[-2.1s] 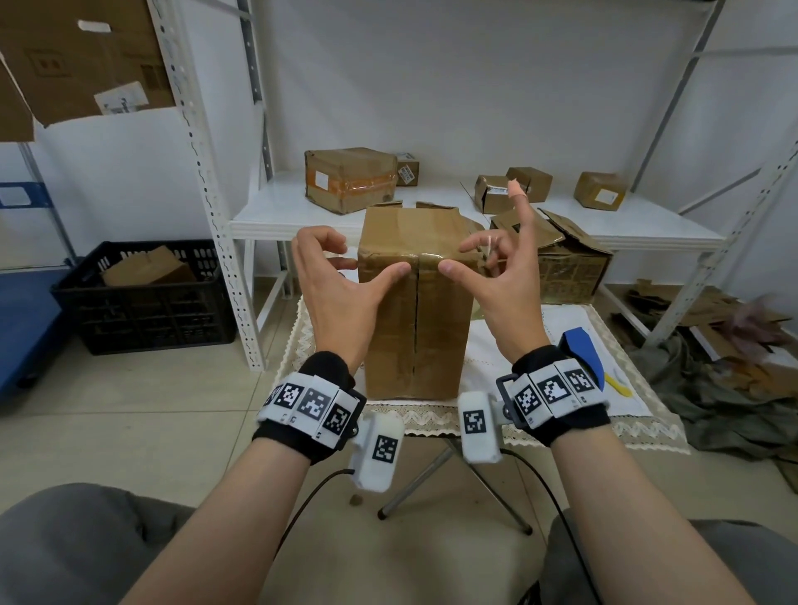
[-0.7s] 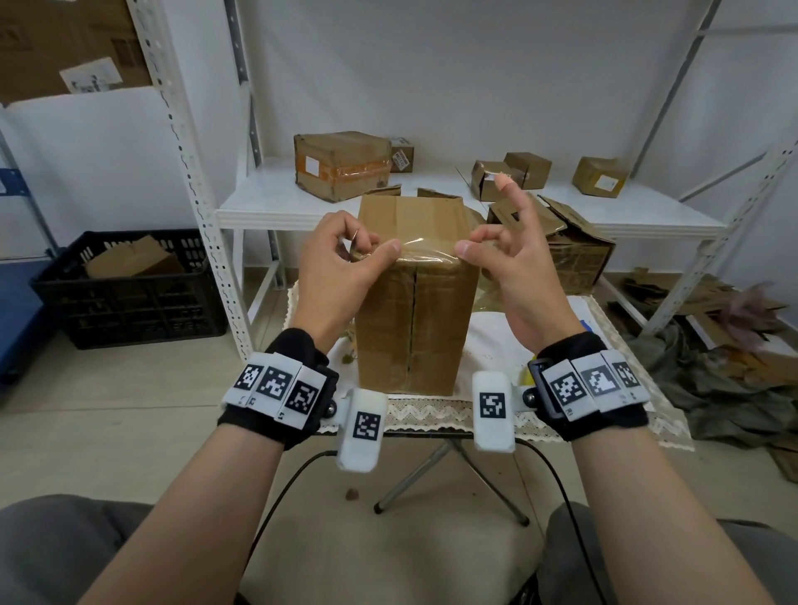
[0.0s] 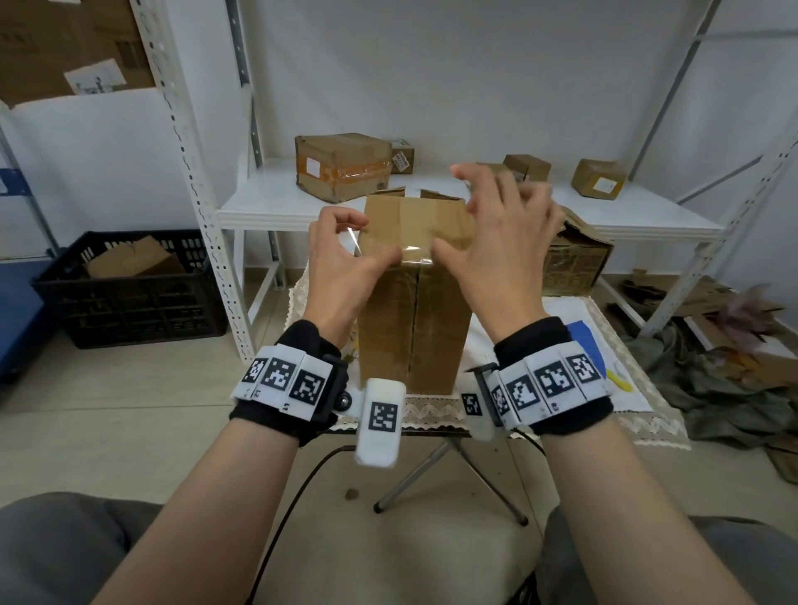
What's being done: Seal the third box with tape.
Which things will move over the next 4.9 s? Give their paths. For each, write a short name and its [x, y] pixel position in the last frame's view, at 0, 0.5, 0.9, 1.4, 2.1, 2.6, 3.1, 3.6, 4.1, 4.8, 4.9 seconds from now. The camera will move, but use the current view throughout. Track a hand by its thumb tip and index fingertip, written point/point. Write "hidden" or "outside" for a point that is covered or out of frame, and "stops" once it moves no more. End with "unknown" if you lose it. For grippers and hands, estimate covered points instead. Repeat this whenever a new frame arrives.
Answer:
left hand: [399, 246]/[365, 216] [368, 250]/[346, 226] [360, 249]/[368, 240] [349, 256]/[353, 229] [462, 260]/[464, 238] [475, 256]/[470, 238] [475, 257]/[470, 238] [474, 259]/[469, 240] [489, 270]/[471, 242] [472, 272]/[463, 240] [465, 273]/[459, 241]
right hand: [432, 232]/[453, 168] [382, 268]/[387, 213] [362, 258]/[376, 217] [361, 257]/[375, 226] [509, 242]/[520, 211] [495, 267]/[512, 245] [507, 247]/[502, 236] [485, 264]/[494, 242] [479, 262]/[500, 234] [480, 246]/[498, 213] [481, 251]/[491, 217]

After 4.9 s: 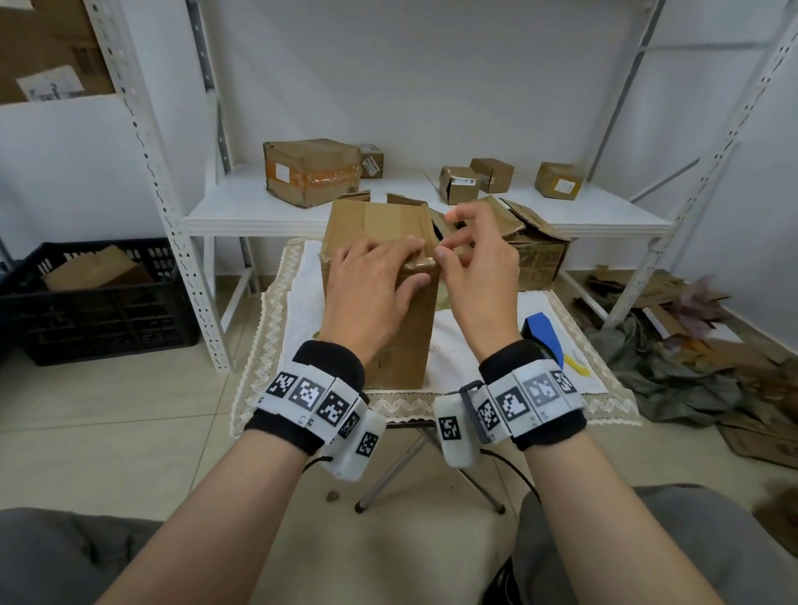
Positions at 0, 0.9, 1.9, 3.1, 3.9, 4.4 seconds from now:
tall brown cardboard box: [383, 293] [379, 297] [379, 295] [377, 292] [375, 241] [375, 256]
left hand: [427, 269]/[421, 239] [384, 276]/[372, 260] [336, 261]/[341, 256] [325, 265]/[312, 255] [247, 255]/[275, 255] [299, 311]/[326, 317]
right hand: [442, 248]/[449, 216] [393, 268]/[413, 250] [426, 265]/[426, 257] [434, 343]/[438, 340] [488, 252]/[478, 248] [438, 227]/[479, 219]

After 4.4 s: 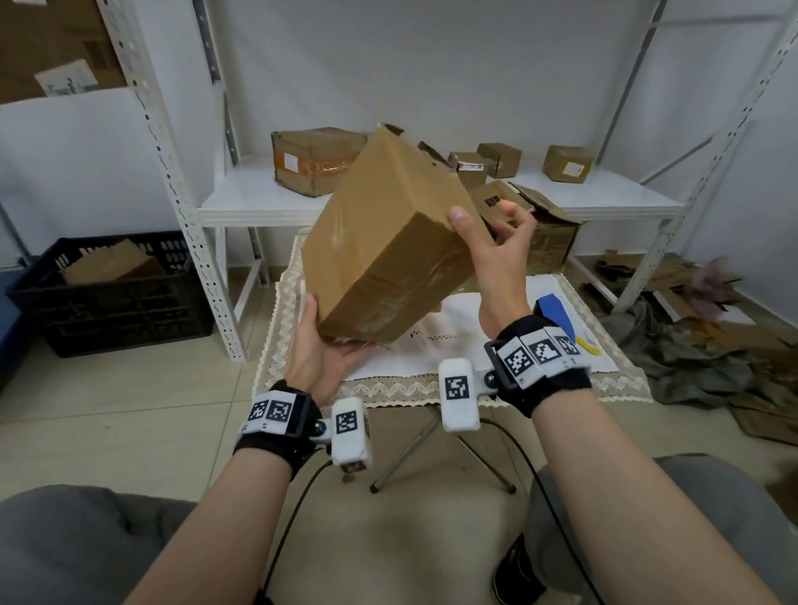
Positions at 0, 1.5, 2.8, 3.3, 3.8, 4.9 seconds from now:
tall brown cardboard box: [389, 240] [399, 279] [398, 285] stops
blue tape dispenser with yellowish roll: [554, 319] [539, 340] [493, 353] [444, 373] [439, 369] [478, 373]
strip of clear tape: hidden hidden hidden hidden [388, 321] [386, 299]
left hand: [316, 294]/[342, 302] [387, 228]/[389, 229] [425, 332]/[424, 333] [395, 330]/[395, 339] [381, 317]/[375, 324] [370, 254]/[359, 262]
right hand: [452, 207]/[491, 200] [552, 348]/[567, 339] [505, 367]/[521, 302] [430, 399]/[458, 322] [426, 394]/[446, 323] [462, 394]/[483, 336]

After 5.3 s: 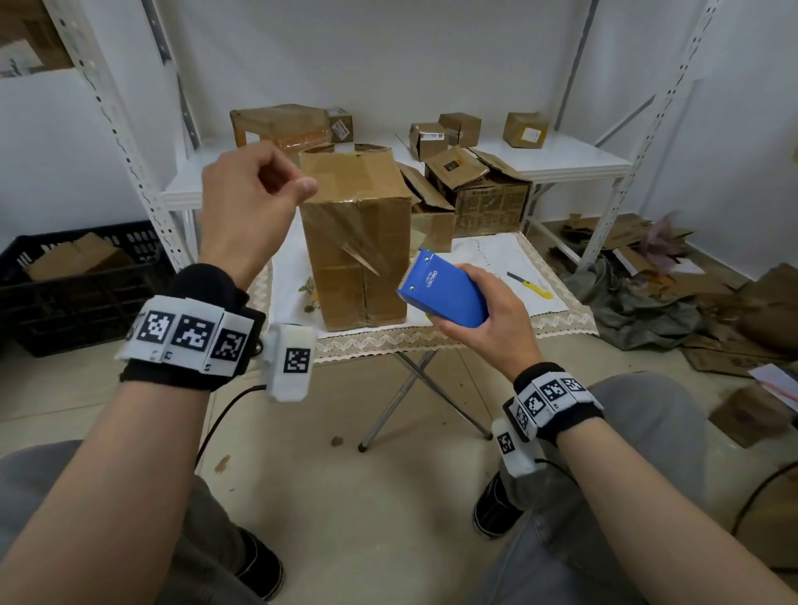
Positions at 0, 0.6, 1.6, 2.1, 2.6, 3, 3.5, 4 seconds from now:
blue tape dispenser with yellowish roll: [444, 292] [484, 260] [464, 280] stops
strip of clear tape: [349, 237] hidden [384, 172] [375, 181] [369, 202] [366, 201] [359, 195] [357, 191]
left hand: [318, 176]/[308, 180] [428, 184]/[412, 176] [369, 135]/[345, 137] [318, 153]/[311, 153] [326, 206]/[311, 199] [326, 208]/[310, 202] [322, 204]/[305, 197] [323, 203]/[307, 197]
right hand: [435, 317]/[455, 270] [475, 257]/[493, 258] [436, 220]/[436, 190] [429, 196]/[441, 153] [423, 198]/[436, 135] [417, 198]/[427, 131] [406, 194]/[411, 133] [394, 196]/[417, 135]

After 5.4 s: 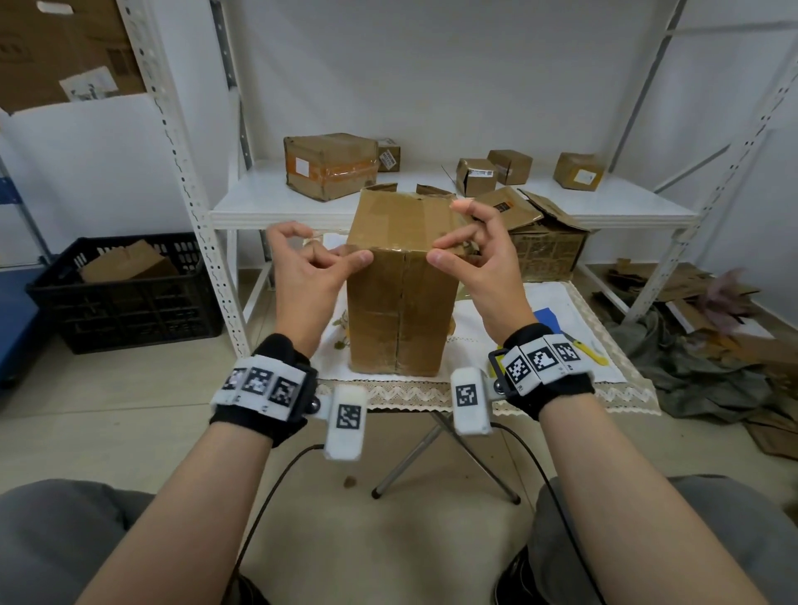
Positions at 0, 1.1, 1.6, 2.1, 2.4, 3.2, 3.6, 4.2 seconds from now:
left hand: [365, 253]/[320, 229] [369, 251]/[360, 250] [368, 250]/[356, 242] [365, 248]/[352, 244] [361, 248]/[347, 246] [382, 238]/[366, 244] [383, 241]/[376, 224] [383, 252]/[373, 243]
right hand: [430, 254]/[454, 211] [431, 258]/[449, 218] [440, 248]/[455, 218] [461, 253]/[487, 215] [456, 250]/[471, 216] [436, 237]/[449, 200] [440, 249]/[443, 204] [426, 251]/[451, 206]

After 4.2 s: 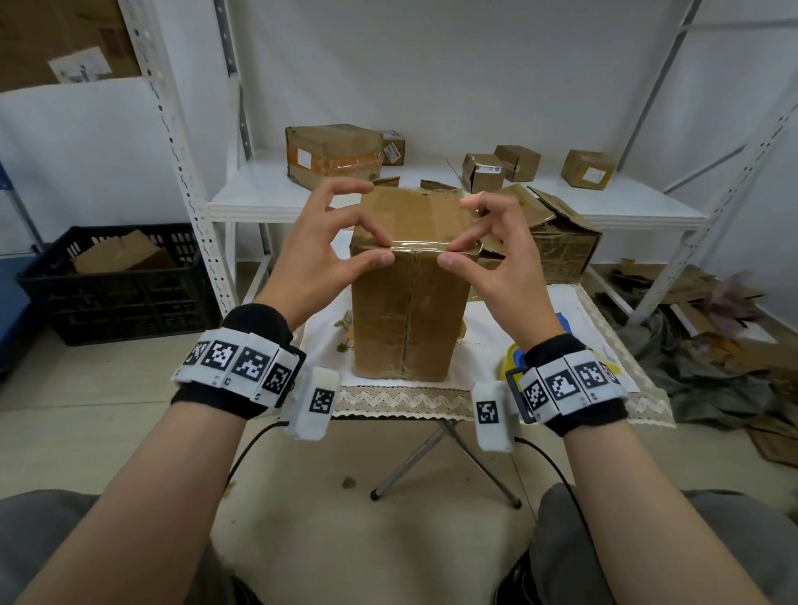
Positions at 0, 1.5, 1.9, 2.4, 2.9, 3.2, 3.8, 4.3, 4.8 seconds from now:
tall brown cardboard box: [409, 284] [409, 281] [409, 281] [413, 281] [417, 281] [413, 281] [382, 274] [377, 245] [365, 235]
left hand: [394, 254]/[383, 244] [369, 264]/[348, 250] [359, 250]/[355, 252] [360, 247]/[360, 247] [362, 251]/[367, 238] [351, 241]/[366, 239] [320, 245]/[306, 260] [227, 234]/[285, 231] [292, 257]/[272, 260]
right hand: [440, 253]/[467, 206] [482, 253]/[507, 231] [472, 248]/[491, 237] [484, 249]/[496, 242] [489, 255]/[495, 247] [483, 258]/[506, 237] [445, 309]/[425, 321] [478, 269]/[450, 276] [395, 279]/[475, 242]

